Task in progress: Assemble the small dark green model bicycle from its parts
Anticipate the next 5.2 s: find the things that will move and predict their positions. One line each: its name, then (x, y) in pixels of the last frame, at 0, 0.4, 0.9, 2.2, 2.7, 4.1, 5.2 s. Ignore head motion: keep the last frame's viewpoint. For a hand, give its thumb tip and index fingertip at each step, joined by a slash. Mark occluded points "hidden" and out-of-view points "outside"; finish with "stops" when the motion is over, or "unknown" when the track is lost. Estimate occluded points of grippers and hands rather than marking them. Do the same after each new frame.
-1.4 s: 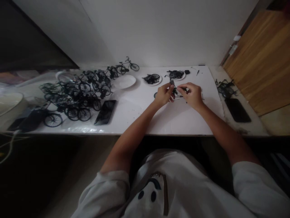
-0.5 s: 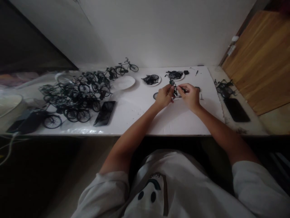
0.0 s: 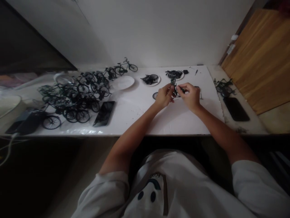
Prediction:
small dark green model bicycle: (174, 88) (174, 87) (175, 86) (172, 86) (172, 86) (172, 86) (170, 81)
left hand: (175, 85)/(174, 92) (175, 84)/(174, 92) (175, 85)/(172, 92) (174, 86)/(172, 91) (175, 86)/(172, 92) (176, 86)/(172, 90) (169, 84)/(167, 91)
right hand: (177, 87)/(178, 88) (176, 89)/(177, 91) (175, 89)/(178, 90) (175, 89)/(177, 89) (174, 90)/(176, 89) (169, 100)/(174, 77) (176, 89)/(174, 89)

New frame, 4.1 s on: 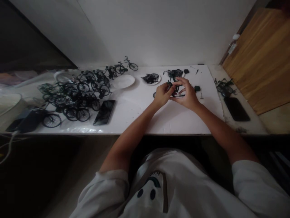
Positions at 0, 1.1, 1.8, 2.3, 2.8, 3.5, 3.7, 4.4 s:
small dark green model bicycle: (173, 85) (170, 80) (170, 79) (171, 80) (173, 81) (173, 81) (173, 82) (174, 83)
small dark-handled screwdriver: (180, 96) (180, 96) (181, 95) (186, 83) (185, 86) (184, 89) (184, 89) (182, 88)
left hand: (176, 85)/(173, 89) (170, 83)/(167, 90) (168, 82)/(169, 84) (169, 83)/(169, 88) (171, 86)/(168, 91) (171, 86)/(167, 92) (171, 87)/(168, 92) (173, 89)/(169, 94)
right hand: (169, 99)/(174, 77) (177, 89)/(175, 88) (179, 95)/(181, 96) (182, 83)/(180, 81) (180, 84)/(177, 83) (179, 86)/(175, 84) (179, 86)/(175, 83) (179, 85)/(180, 90)

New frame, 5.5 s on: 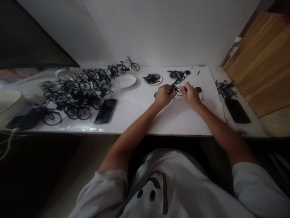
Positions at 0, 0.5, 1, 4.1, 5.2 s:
small dark green model bicycle: (175, 84) (174, 84) (174, 84) (185, 76) (182, 77)
small dark-handled screwdriver: (183, 89) (184, 89) (183, 89) (195, 84) (193, 84)
left hand: (174, 90)/(172, 94) (174, 89)/(175, 91) (175, 89)/(177, 87) (179, 119)/(186, 109) (116, 106)/(114, 108)
right hand: (179, 87)/(181, 90) (181, 86)/(182, 91) (180, 86)/(179, 94) (185, 79)/(192, 86) (182, 81)/(189, 86)

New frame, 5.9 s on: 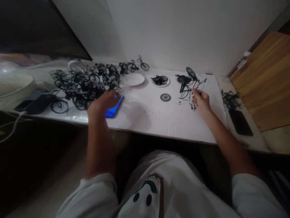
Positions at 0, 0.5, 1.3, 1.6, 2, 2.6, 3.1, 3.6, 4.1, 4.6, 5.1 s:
small dark green model bicycle: (188, 84) (185, 87) (192, 88) (191, 89) (190, 91) (192, 89) (186, 83) (186, 82) (190, 86) stops

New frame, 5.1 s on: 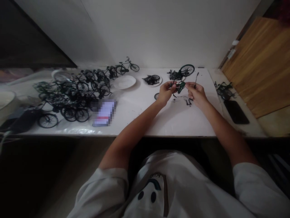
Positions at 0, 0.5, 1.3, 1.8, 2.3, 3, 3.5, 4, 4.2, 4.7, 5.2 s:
small dark-handled screwdriver: (196, 83) (196, 84) (194, 83) (192, 84) (190, 86) (191, 90) (191, 91) hidden hidden hidden (190, 98)
right hand: (183, 85)/(186, 85) (184, 85)/(187, 84) (184, 83)/(188, 87) (183, 83)/(186, 87) (180, 87)/(184, 90) unknown

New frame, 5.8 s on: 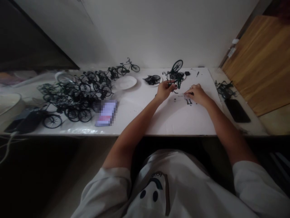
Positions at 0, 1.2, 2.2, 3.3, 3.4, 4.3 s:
thin metal pin: (181, 96) (184, 94) (180, 92) (180, 91) (180, 90) (182, 88)
left hand: (177, 84)/(175, 82) (175, 83)/(174, 82) (179, 86)/(177, 84) (179, 85)/(177, 83) (180, 85)/(177, 83) (182, 91)/(177, 82)
right hand: (185, 95)/(184, 94) (185, 92)/(185, 94) (179, 95)/(181, 97) (180, 91)/(183, 93) (180, 91)/(183, 92) (181, 87)/(184, 89)

